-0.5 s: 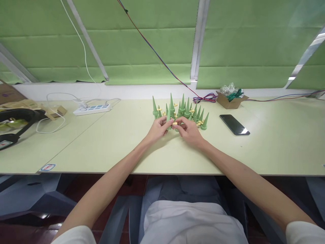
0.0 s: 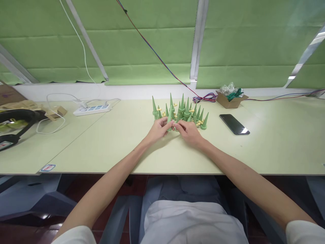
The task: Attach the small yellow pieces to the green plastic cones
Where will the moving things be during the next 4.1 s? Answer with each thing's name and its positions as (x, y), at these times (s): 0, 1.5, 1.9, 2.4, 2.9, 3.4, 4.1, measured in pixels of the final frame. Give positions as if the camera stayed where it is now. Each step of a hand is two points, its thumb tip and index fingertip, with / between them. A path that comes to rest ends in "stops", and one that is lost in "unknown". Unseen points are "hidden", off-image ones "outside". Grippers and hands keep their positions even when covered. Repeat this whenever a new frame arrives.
right hand: (174, 124)/(176, 132) (173, 126)/(174, 124) (174, 126)/(174, 127) (174, 125)/(175, 131) (174, 126)/(175, 125) (174, 125)/(175, 129) (174, 126)/(173, 125)

